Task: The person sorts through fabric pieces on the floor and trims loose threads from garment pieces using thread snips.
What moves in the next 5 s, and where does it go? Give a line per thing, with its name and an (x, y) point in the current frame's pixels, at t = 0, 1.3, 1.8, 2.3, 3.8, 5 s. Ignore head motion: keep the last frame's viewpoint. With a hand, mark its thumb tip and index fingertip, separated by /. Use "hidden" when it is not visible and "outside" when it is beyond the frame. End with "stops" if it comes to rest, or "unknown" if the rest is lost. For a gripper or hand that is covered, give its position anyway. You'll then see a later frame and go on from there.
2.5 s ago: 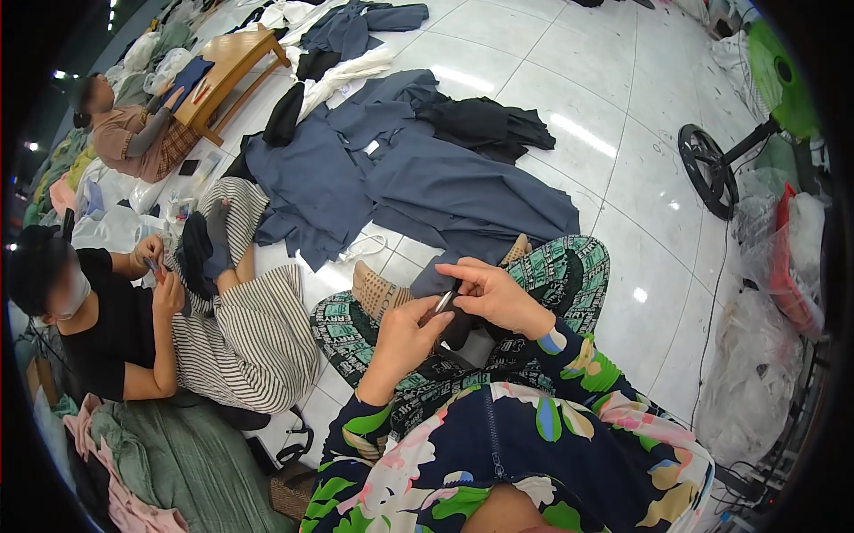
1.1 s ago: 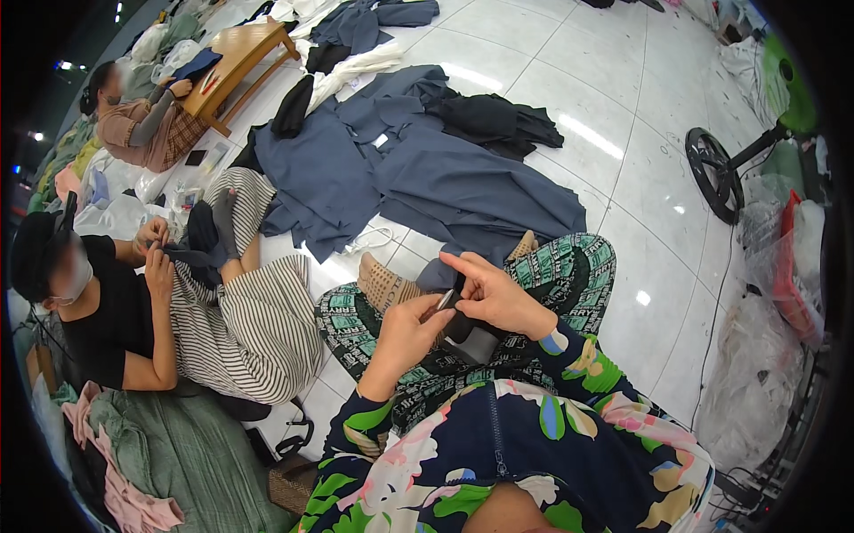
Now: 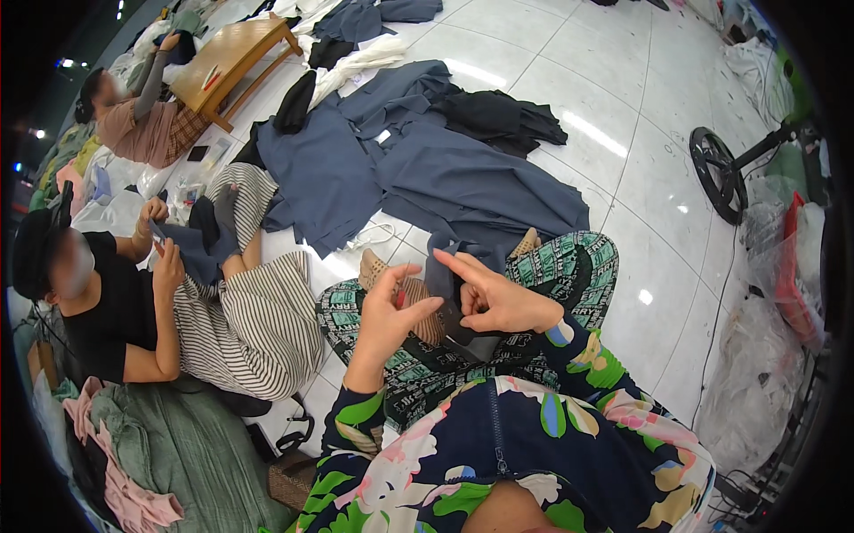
metal thread snips: (400, 296) (447, 298) (448, 297) (446, 296) (441, 298) (407, 290)
left hand: (437, 297)/(425, 274) (448, 309)/(443, 292) (448, 307)/(444, 297) (446, 306)/(443, 294) (440, 307)/(437, 297) (438, 299)/(426, 269)
right hand: (469, 323)/(435, 252) (458, 300)/(440, 273) (458, 306)/(436, 277) (459, 305)/(440, 267) (459, 310)/(433, 266) (455, 326)/(430, 278)

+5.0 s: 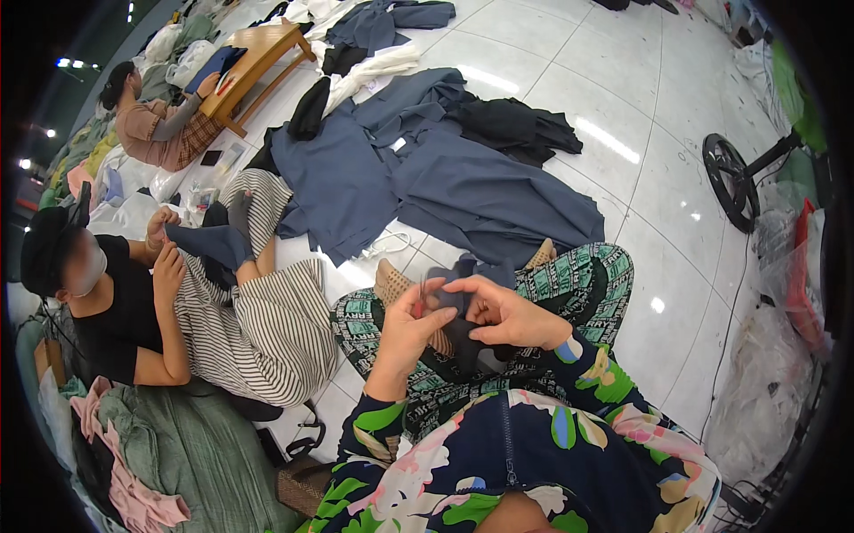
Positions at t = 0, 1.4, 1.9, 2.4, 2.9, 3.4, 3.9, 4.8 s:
metal thread snips: (424, 301) (454, 319) (459, 315) (455, 316) (455, 319) (454, 317) (456, 320) (427, 304)
left hand: (455, 311)/(444, 280) (454, 330)/(450, 316) (460, 327)/(451, 313) (457, 326)/(452, 314) (456, 328)/(451, 315) (456, 329)/(451, 317) (459, 330)/(453, 318) (449, 317)/(437, 295)
right hand: (472, 338)/(447, 290) (468, 320)/(448, 288) (468, 320)/(446, 287) (471, 319)/(452, 271) (471, 324)/(450, 276) (474, 322)/(453, 271) (474, 325)/(452, 267) (480, 331)/(451, 264)

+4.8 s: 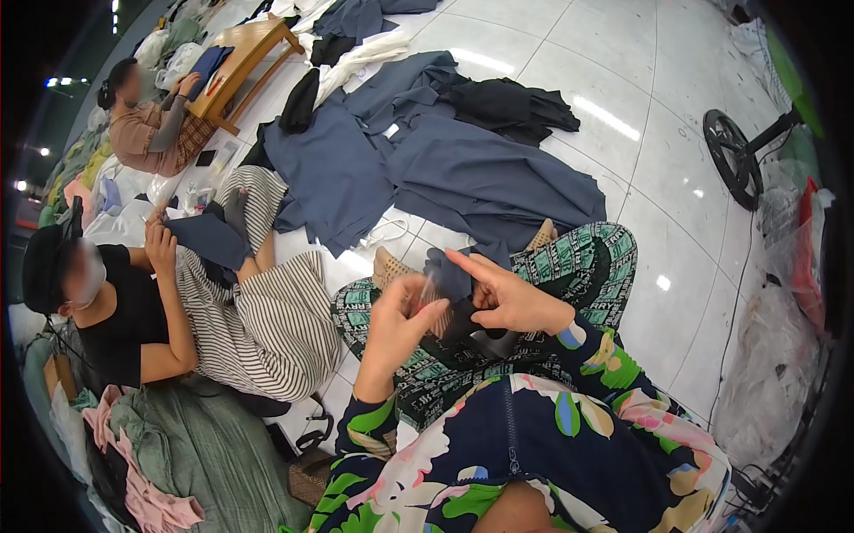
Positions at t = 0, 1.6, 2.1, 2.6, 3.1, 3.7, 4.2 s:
metal thread snips: (426, 292) (447, 297) (454, 296) stops
small blue-gray fabric piece: (450, 276) (430, 273) (435, 273) stops
left hand: (448, 304)/(435, 282) (450, 310)/(442, 287) (457, 307)/(449, 294) stops
right hand: (480, 318)/(448, 250) (460, 291)/(442, 266) (463, 299)/(438, 271) (466, 297)/(440, 262) (462, 300)/(433, 265) stops

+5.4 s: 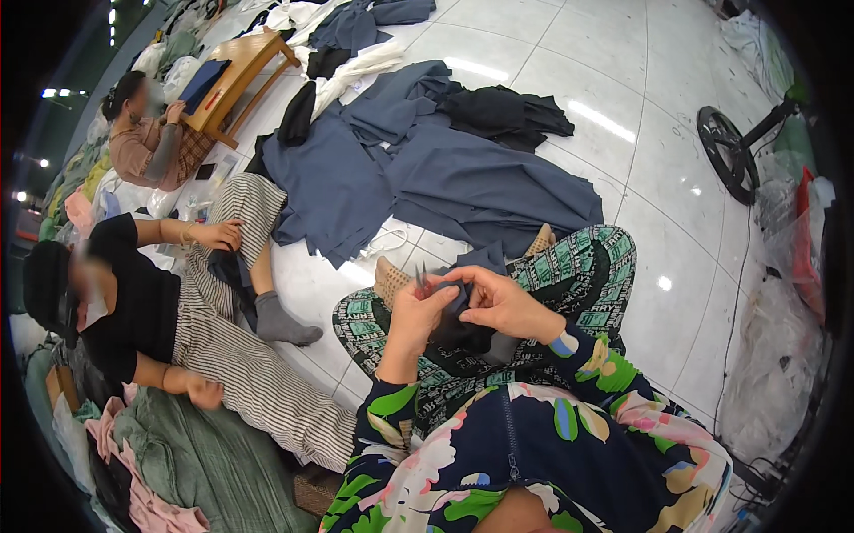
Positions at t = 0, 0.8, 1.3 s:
metal thread snips: (422, 282) (401, 274) (454, 300)
left hand: (454, 285)/(449, 284) (430, 272)/(422, 270) (458, 313)/(455, 296)
right hand: (468, 320)/(446, 280) (467, 306)/(450, 291) (472, 297)/(455, 273)

